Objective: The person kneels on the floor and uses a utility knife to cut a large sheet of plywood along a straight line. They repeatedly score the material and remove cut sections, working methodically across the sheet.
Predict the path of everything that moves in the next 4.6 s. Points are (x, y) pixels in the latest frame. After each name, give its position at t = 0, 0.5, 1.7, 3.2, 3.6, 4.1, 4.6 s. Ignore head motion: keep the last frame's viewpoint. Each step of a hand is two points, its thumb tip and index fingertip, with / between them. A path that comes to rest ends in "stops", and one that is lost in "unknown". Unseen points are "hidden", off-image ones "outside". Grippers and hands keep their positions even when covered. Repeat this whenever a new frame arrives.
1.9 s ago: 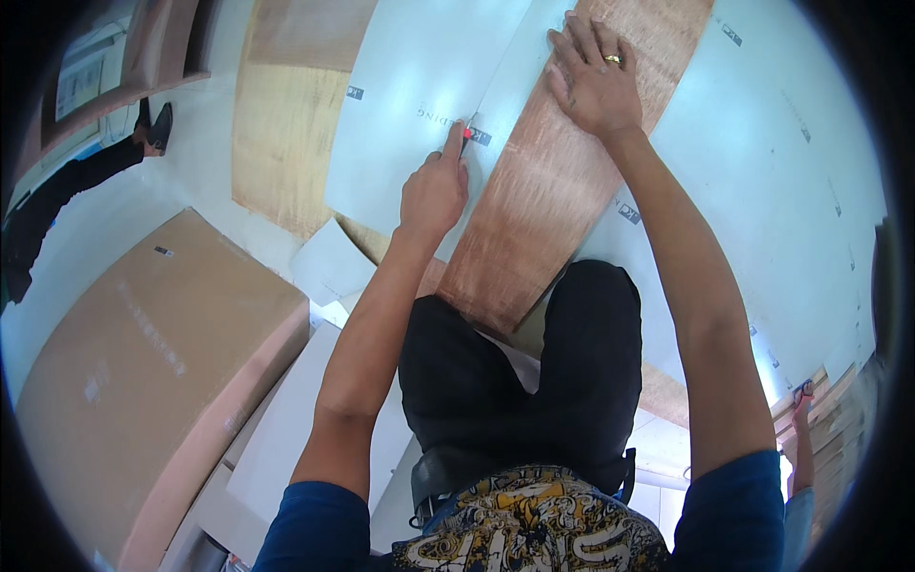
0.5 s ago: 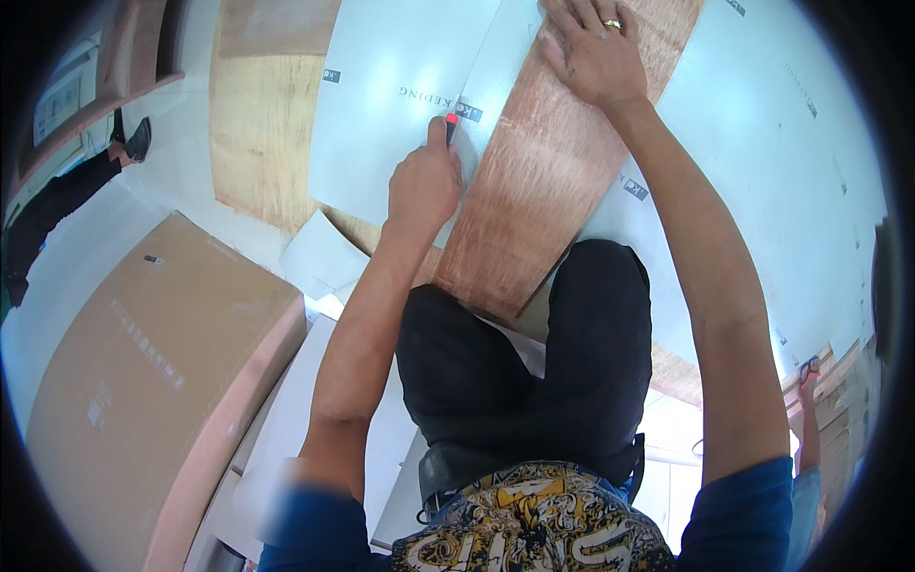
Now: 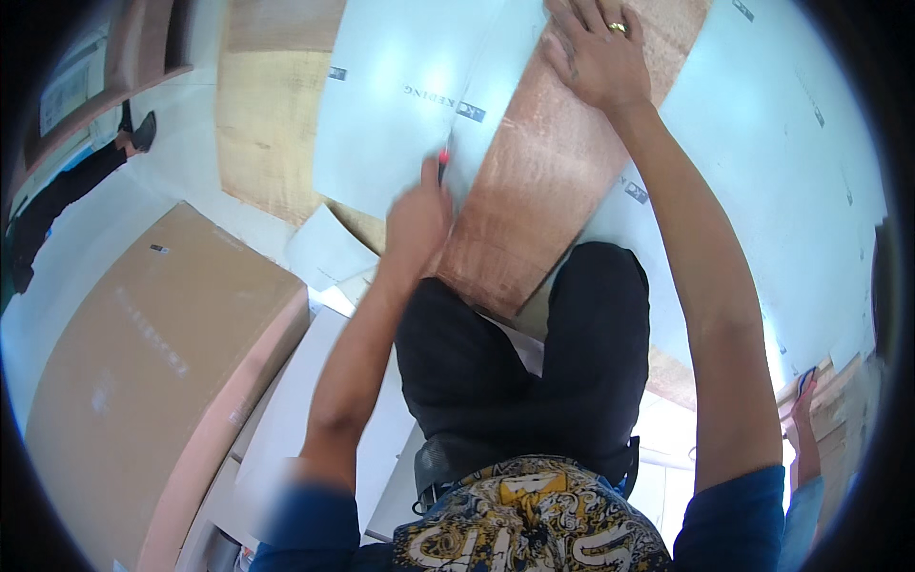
red and black utility knife: (442, 164) (363, 224) (377, 236) (469, 131) (457, 149) (464, 135) (467, 141)
pale grey laminate sheet section: (416, 43) (416, 43) (375, 62) (367, 97) (371, 93) (357, 101) (373, 98)
left hand: (444, 188)/(433, 165) (368, 213)/(362, 211) (389, 230)/(379, 224) (480, 154)/(467, 132) (473, 178)/(459, 153) (480, 161)/(466, 139) (472, 169)/(458, 137)
right hand: (554, 40)/outside (548, 32)/outside (373, 36)/(339, 21) (354, 90)/(340, 83) (339, 77)/(327, 68) (335, 85)/(328, 77) (336, 86)/(326, 78)

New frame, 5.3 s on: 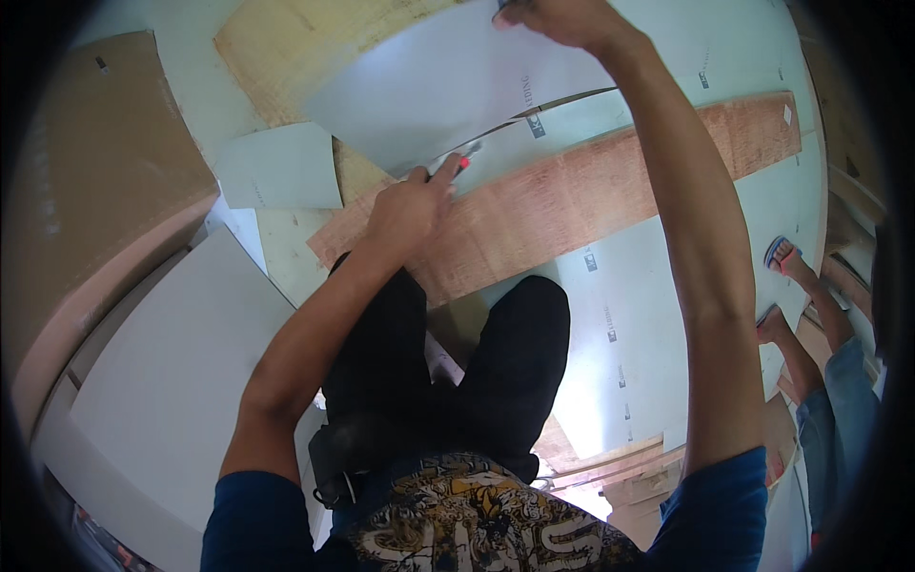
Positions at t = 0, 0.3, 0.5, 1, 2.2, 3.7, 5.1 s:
red and black utility knife: (456, 167) (506, 130) (512, 127) (501, 131) (362, 209) (733, 63) (740, 64)
pale grey laminate sheet section: (536, 60) (540, 66) (547, 66) (544, 68) (691, 19) stops
left hand: (452, 181)/(458, 147) (501, 149)/(504, 124) (501, 150)/(502, 126) (491, 158)/(493, 127) (363, 202)/(365, 212) (726, 64)/(736, 54) (731, 63)/(737, 56)
right hand: (512, 3)/outside (494, 11)/outside (501, 13)/outside (504, 14)/outside (600, 72)/(615, 47) unknown

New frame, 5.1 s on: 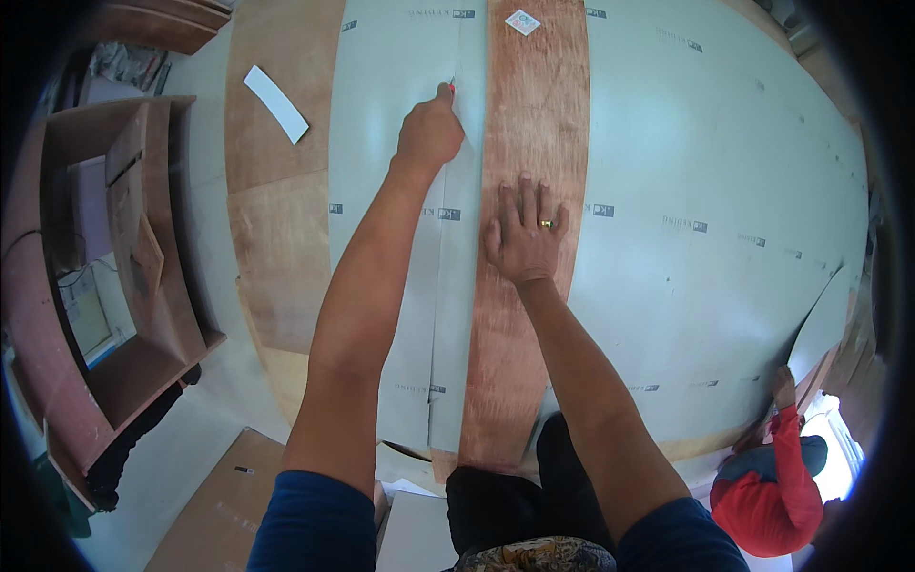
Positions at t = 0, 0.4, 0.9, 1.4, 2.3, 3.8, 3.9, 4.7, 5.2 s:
red and black utility knife: (450, 94) (447, 118) (446, 136) (441, 197) (434, 333) (334, 278) (340, 276) (327, 294) outside
pale grey laminate sheet section: (389, 164) (389, 164) (389, 164) (389, 164) (389, 164) (393, 176) (403, 173) (385, 135) (385, 135)
left hand: (447, 116)/(442, 90) (450, 142)/(439, 114) (443, 166)/(436, 131) (440, 228)/(429, 190) (434, 355)/(425, 319) (364, 294)/(346, 288) (369, 294)/(351, 287) (349, 301)/(336, 305) outside
right hand: (497, 224)/(507, 187) (497, 223)/(506, 185) (495, 223)/(504, 185) (496, 219)/(504, 185) (499, 215)/(508, 179) (520, 148)/(525, 119) (525, 82)/(536, 50) (513, 76)/(527, 47) (506, 78)/(520, 50)

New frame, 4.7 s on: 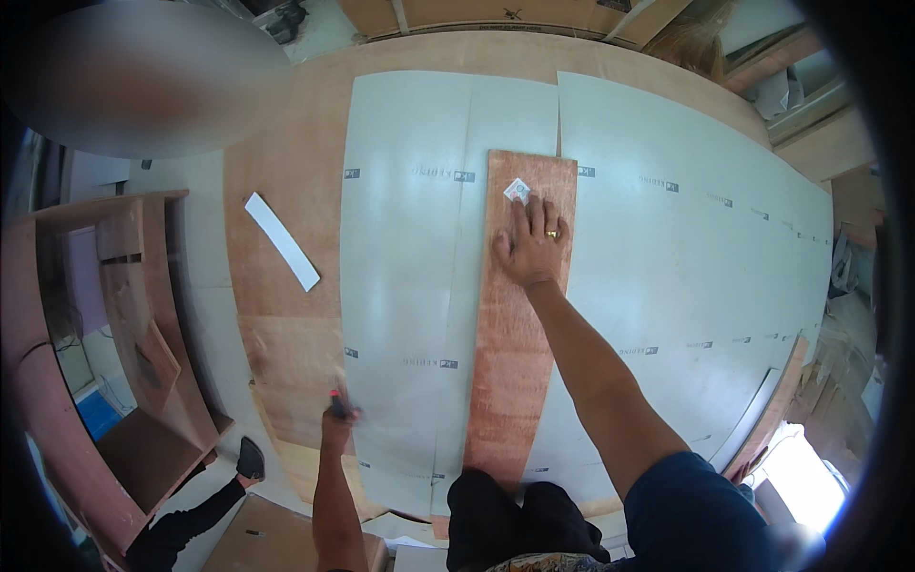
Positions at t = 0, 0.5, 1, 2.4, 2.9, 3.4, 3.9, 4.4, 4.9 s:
red and black utility knife: (337, 403) (451, 98) (460, 98) (459, 100) (465, 94) (468, 85) (464, 95) (462, 105) (455, 144)
left hand: (358, 409)/(346, 412) (458, 118)/(445, 99) (463, 110)/(453, 93) (463, 112)/(454, 95) (467, 111)/(459, 101) (464, 99)/(458, 92) (464, 112)/(457, 109) (458, 126)/(450, 113) (457, 160)/(447, 146)

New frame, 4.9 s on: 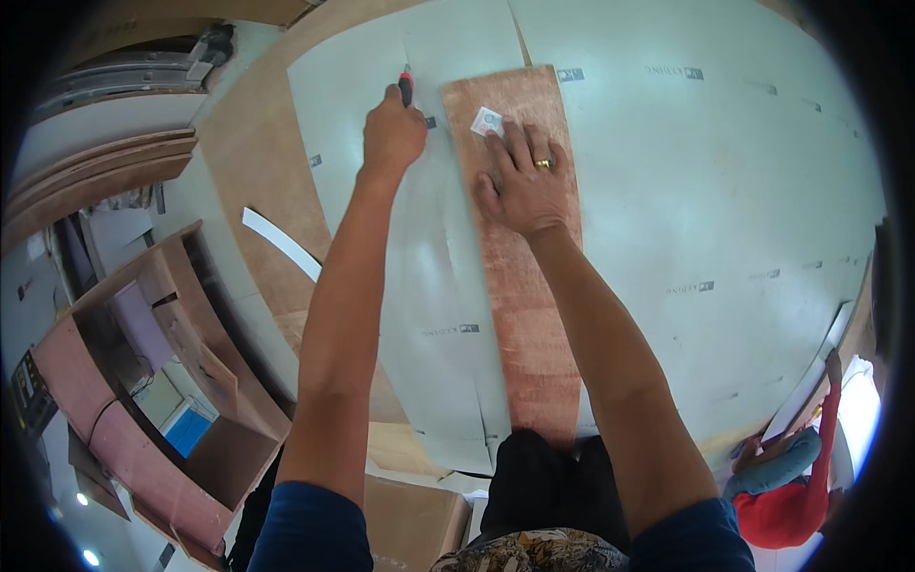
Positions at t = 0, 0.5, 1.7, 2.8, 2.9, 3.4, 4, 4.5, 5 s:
red and black utility knife: (406, 89) (417, 122) (339, 192) (344, 272) (351, 276) (298, 232) (414, 81) (400, 31) (400, 22)
pale grey laminate sheet section: (397, 265) (397, 265) (407, 266) (417, 277) (421, 280) (397, 267) stops
left hand: (413, 105)/(400, 93) (423, 148)/(405, 131) (351, 204)/(349, 208) (358, 263)/(362, 247) (365, 272)/(363, 252) (332, 223)/(321, 223) (425, 89)/(406, 75) (408, 40)/(398, 33) (408, 39)/(399, 33)

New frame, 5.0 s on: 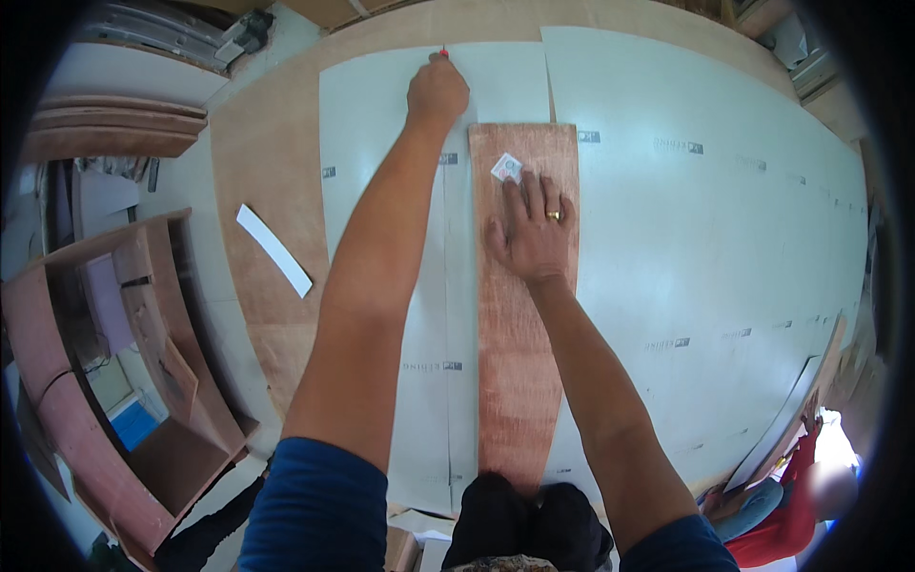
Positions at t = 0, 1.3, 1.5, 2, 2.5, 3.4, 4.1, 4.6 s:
red and black utility knife: (443, 59) (435, 109) (436, 112) (437, 164) (434, 215) (441, 300) (445, 305) (438, 310)
left hand: (447, 77)/(439, 69) (446, 126)/(435, 120) (441, 137)/(431, 127) (441, 180)/(428, 173) (438, 225)/(427, 210) (447, 322)/(432, 304) (451, 319)/(436, 311) (434, 329)/(422, 315)

